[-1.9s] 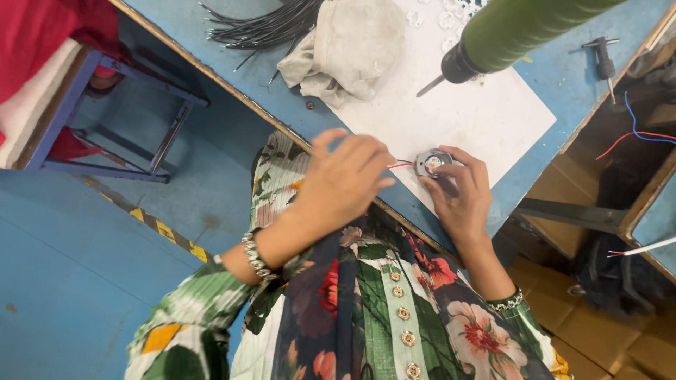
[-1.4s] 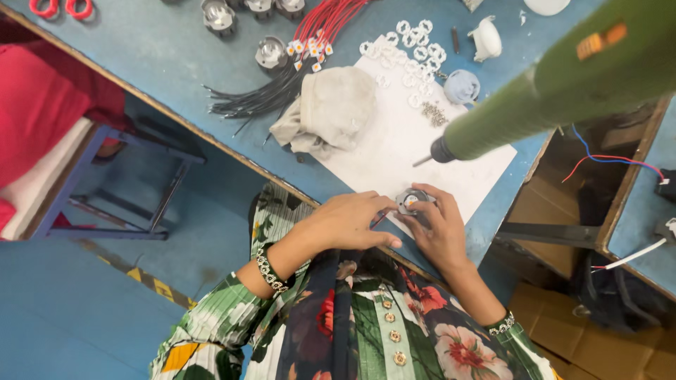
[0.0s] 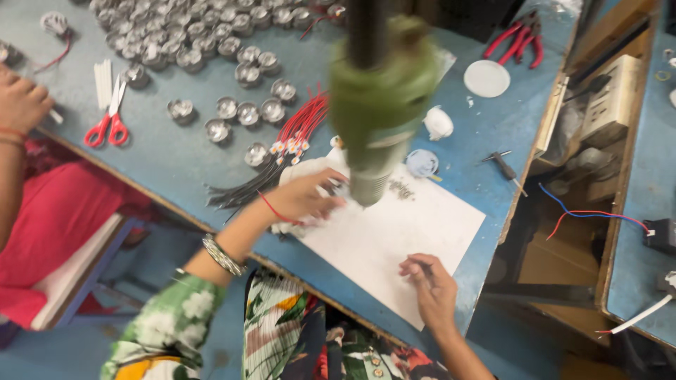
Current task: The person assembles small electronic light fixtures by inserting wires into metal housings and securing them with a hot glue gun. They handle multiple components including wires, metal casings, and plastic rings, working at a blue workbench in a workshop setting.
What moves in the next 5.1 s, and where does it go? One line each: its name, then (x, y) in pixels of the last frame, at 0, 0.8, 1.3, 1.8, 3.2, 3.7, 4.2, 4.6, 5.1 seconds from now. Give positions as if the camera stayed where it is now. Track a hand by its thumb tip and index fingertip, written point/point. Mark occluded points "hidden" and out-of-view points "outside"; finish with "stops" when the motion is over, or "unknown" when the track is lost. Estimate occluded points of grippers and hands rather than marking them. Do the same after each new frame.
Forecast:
metal housing with red and black wires: (334, 188) (384, 77) (376, 60) stops
empty round metal housing: (257, 156) (257, 156) (257, 156) (257, 156) (257, 156) (257, 156) (257, 156) (243, 140) hidden
bundle of LED chips with red and black wires: (285, 153) (285, 153) (285, 153) (285, 153) (285, 153) (285, 153) (282, 152) (276, 135) (285, 131)
left hand: (337, 205)/(341, 186) (365, 87)/(375, 76) (366, 94)/(374, 72) (367, 105)/(365, 79) (278, 116)/(274, 109) (366, 270)/(372, 258) (268, 195)/(267, 178) (259, 165)/(258, 154) (270, 131)/(266, 129)
right hand: (412, 266)/(410, 259) (395, 273)/(399, 263) (393, 274)/(396, 265) (393, 272)/(397, 264) (391, 275)/(396, 267) (400, 268)/(403, 261) stops

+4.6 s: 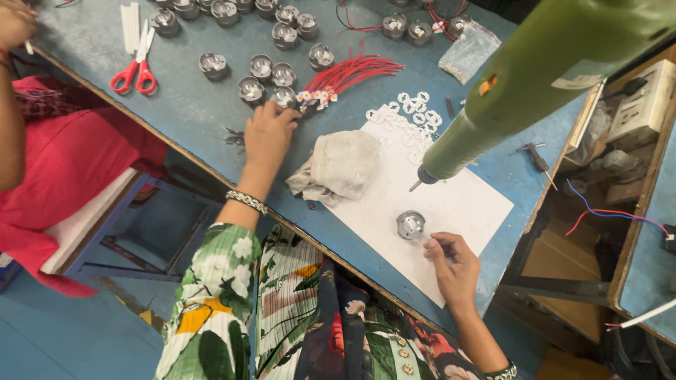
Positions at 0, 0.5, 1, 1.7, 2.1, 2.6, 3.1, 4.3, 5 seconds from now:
bundle of LED chips with red and black wires: (314, 99) (321, 96) (318, 97) (324, 96) (325, 100) (329, 95) (322, 98) stops
single LED chip with red and black wires: hidden hidden hidden hidden hidden hidden (231, 58) (422, 275) (414, 266)
left hand: (296, 127)/(297, 116) (309, 94)/(306, 91) (304, 82)/(301, 84) (316, 110)/(311, 102) (313, 108)/(312, 106) (324, 92)/(318, 84) (229, 70)/(224, 59) (415, 274)/(422, 260) (415, 160)/(416, 149)
right hand: (432, 243)/(433, 238) (431, 241)/(433, 238) (431, 242)/(433, 238) (433, 240)/(433, 237) (436, 244)/(437, 240) (436, 240)/(436, 237) (436, 245)/(437, 241) (428, 277)/(425, 269) (421, 269)/(421, 265)

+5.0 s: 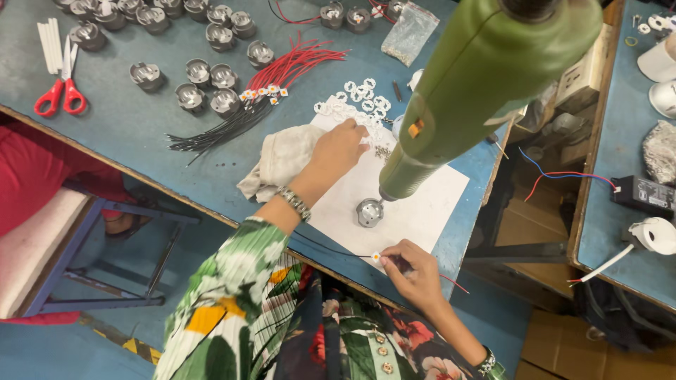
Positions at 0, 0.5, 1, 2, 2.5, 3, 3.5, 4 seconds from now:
left hand: (367, 149)/(366, 138) (334, 197)/(334, 187) (367, 255)/(361, 249) (367, 258)/(365, 250) (364, 254)/(361, 247) (366, 254)/(363, 246) (363, 262)/(360, 257) (361, 268)/(354, 259)

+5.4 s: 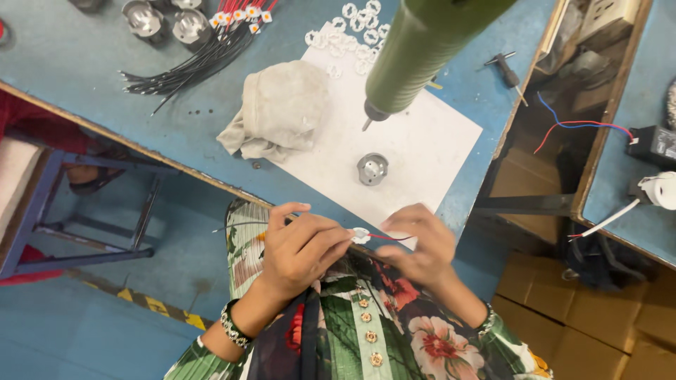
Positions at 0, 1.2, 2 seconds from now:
right hand: (380, 241)/(392, 224) (442, 79)/(445, 59) (442, 71)/(444, 71)

